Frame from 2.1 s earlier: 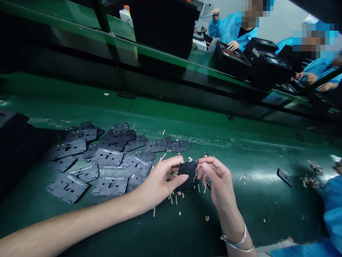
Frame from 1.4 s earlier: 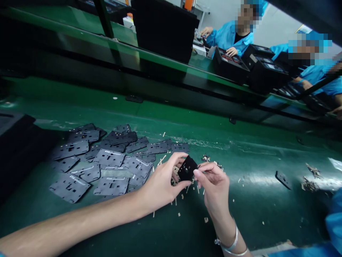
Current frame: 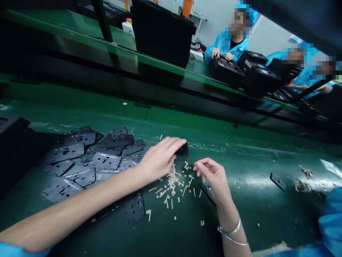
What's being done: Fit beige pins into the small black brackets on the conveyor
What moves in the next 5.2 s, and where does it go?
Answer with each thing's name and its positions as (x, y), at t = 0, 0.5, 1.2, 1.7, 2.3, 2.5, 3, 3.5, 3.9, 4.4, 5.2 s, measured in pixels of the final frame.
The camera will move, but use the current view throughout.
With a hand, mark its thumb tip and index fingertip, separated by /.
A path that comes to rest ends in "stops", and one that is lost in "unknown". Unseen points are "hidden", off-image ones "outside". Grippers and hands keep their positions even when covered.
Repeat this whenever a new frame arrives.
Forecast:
small black bracket: (182, 149) (223, 122) stops
small beige-backed pin: hidden hidden (147, 212) (188, 169) (185, 168) (184, 168) (185, 168) (183, 169) (186, 166) (186, 170) (186, 171)
left hand: (174, 152)/(188, 141) (179, 132)/(184, 126) (174, 152)/(178, 155) (179, 162)/(183, 164) (183, 169)/(186, 176) (181, 169)/(185, 174) (181, 169)/(187, 174) (180, 170)/(182, 178) (184, 168)/(187, 175) (183, 172)/(182, 177) (181, 169)/(181, 180)
right hand: (196, 165)/(195, 168) (194, 172)/(191, 172) (153, 210)/(148, 210) (186, 168)/(187, 172) (188, 172)/(186, 170) (188, 173)/(184, 170) (188, 173)/(184, 170) (186, 175)/(180, 171) (193, 169)/(187, 166) (188, 170)/(187, 172) (189, 172)/(187, 174)

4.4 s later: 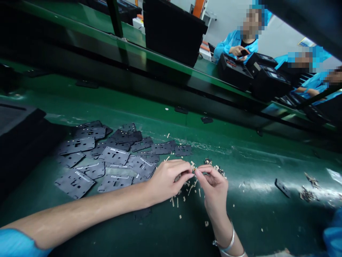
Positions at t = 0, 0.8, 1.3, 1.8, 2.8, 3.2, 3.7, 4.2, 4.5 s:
small black bracket: (181, 110) (181, 110) (181, 110) (181, 110) (181, 110) (181, 110) (215, 124) (235, 132) (215, 188)
small beige-backed pin: (194, 170) (194, 171) (195, 171) (206, 167) (194, 173) (211, 164) (206, 167) (215, 163) (210, 170)
left hand: (192, 173)/(191, 177) (190, 169)/(190, 180) (191, 174)/(192, 178) (181, 173)/(182, 179) (192, 175)/(187, 185) (204, 119)/(205, 116) (206, 121)/(204, 118) (215, 131)/(211, 132) (207, 181)/(200, 162)
right hand: (196, 171)/(195, 173) (197, 173)/(196, 175) (198, 173)/(195, 174) (206, 172)/(205, 171) (199, 173)/(199, 176) (213, 168)/(211, 169) (211, 171)/(208, 173) (217, 166)/(215, 168) (212, 171)/(212, 174)

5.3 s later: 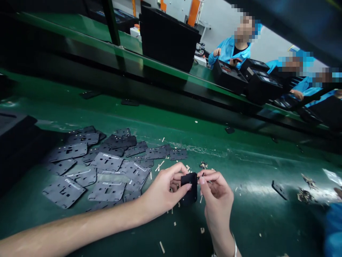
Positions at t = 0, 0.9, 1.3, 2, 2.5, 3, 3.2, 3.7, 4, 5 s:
small black bracket: (189, 188) (183, 182) (182, 182) (182, 182) (185, 183) (189, 177) (189, 178) (187, 175) (190, 177) (195, 121)
left hand: (193, 185)/(187, 183) (190, 185)/(187, 185) (190, 186)/(187, 185) (189, 186)/(187, 186) (190, 183)/(188, 180) (193, 188)/(192, 165) (192, 190)/(195, 167) (183, 178)/(198, 165) (180, 176)/(200, 171) (182, 159)/(187, 156)
right hand: (201, 177)/(201, 182) (199, 178)/(200, 182) (197, 178)/(199, 181) (197, 178)/(199, 181) (201, 174)/(199, 166) (196, 179)/(199, 180) (194, 182)/(198, 183) (194, 185)/(197, 185) (195, 187)/(195, 185) (192, 175)/(190, 177)

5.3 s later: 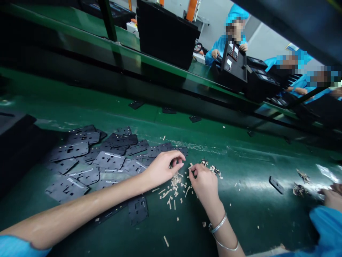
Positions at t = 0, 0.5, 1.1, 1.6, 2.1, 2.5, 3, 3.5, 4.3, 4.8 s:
small black bracket: (169, 110) (169, 110) (169, 110) (169, 110) (169, 110) (169, 110) (169, 110) (169, 110) (176, 111) (179, 111)
small black bracket: (136, 104) (136, 104) (136, 104) (136, 104) (136, 104) (136, 104) (136, 104) (136, 104) (167, 110) (177, 111)
small beige-backed pin: (190, 166) (187, 166) (188, 167) (189, 174) (190, 173) (188, 170) (186, 169) (147, 142) (101, 146) (103, 148)
left hand: (182, 164)/(186, 163) (186, 167)/(185, 173) (189, 167)/(187, 174) (188, 177)/(183, 182) (191, 174)/(190, 180) (188, 170)/(189, 178) (183, 171)/(184, 178) (146, 144)/(147, 152) (96, 145)/(105, 154) (99, 148)/(106, 157)
right hand: (193, 171)/(191, 172) (187, 171)/(186, 171) (189, 169)/(190, 170) (195, 169)/(193, 171) (192, 169)/(193, 172) (191, 172)/(190, 172) (189, 176)/(185, 172) (191, 146)/(187, 143) unknown

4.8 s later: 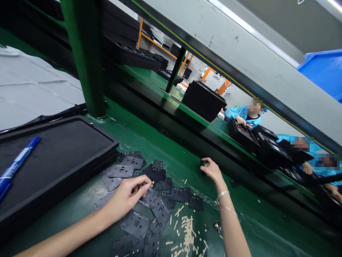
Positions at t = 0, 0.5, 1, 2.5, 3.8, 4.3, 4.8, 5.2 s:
small black bracket: (205, 163) (247, 238) (257, 254) stops
small black bracket: (203, 163) (245, 238) (253, 254) stops
small black bracket: (164, 132) (164, 132) (164, 132) (164, 132) (164, 132) (186, 151) (226, 209) (235, 246)
small beige-backed pin: (152, 183) (197, 211) (212, 224) (209, 224) (227, 227) (225, 232) (230, 214) (237, 227)
left hand: (152, 184)/(150, 191) (199, 212)/(195, 219) (213, 226)/(210, 235) (206, 222)/(200, 238) (192, 171)/(194, 170) (190, 148)/(189, 145) (225, 203)/(215, 195) (233, 240)/(222, 233)
right hand: (202, 167)/(202, 162) (248, 246)/(245, 228) (212, 230)/(209, 227) (212, 223)/(211, 227) (227, 230)/(228, 235) (227, 233)/(225, 239) (236, 219)/(233, 222) (238, 233)/(238, 238)

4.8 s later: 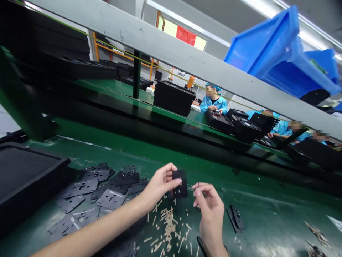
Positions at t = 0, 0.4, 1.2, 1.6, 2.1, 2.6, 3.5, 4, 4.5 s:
small black bracket: (180, 183) (174, 202) (168, 195) (169, 194) (167, 193) (166, 192) (160, 191) (170, 191) (174, 194)
small beige-backed pin: (193, 188) (192, 196) (188, 194) (189, 195) (189, 194) (189, 194) (187, 194) (186, 188) hidden
left hand: (185, 180)/(178, 177) (185, 207)/(176, 206) (181, 206)/(177, 206) (180, 208)/(178, 210) (181, 206)/(178, 208) (180, 204)/(176, 205) (179, 205)/(177, 208) (177, 197)/(176, 200) (183, 199)/(175, 198)
right hand: (197, 191)/(196, 194) (193, 200)/(192, 204) (189, 198)/(189, 204) (189, 199)/(189, 204) (189, 198)/(189, 202) (189, 199)/(189, 201) (187, 197)/(188, 200) (187, 192)/(187, 190) (188, 190)/(185, 192)

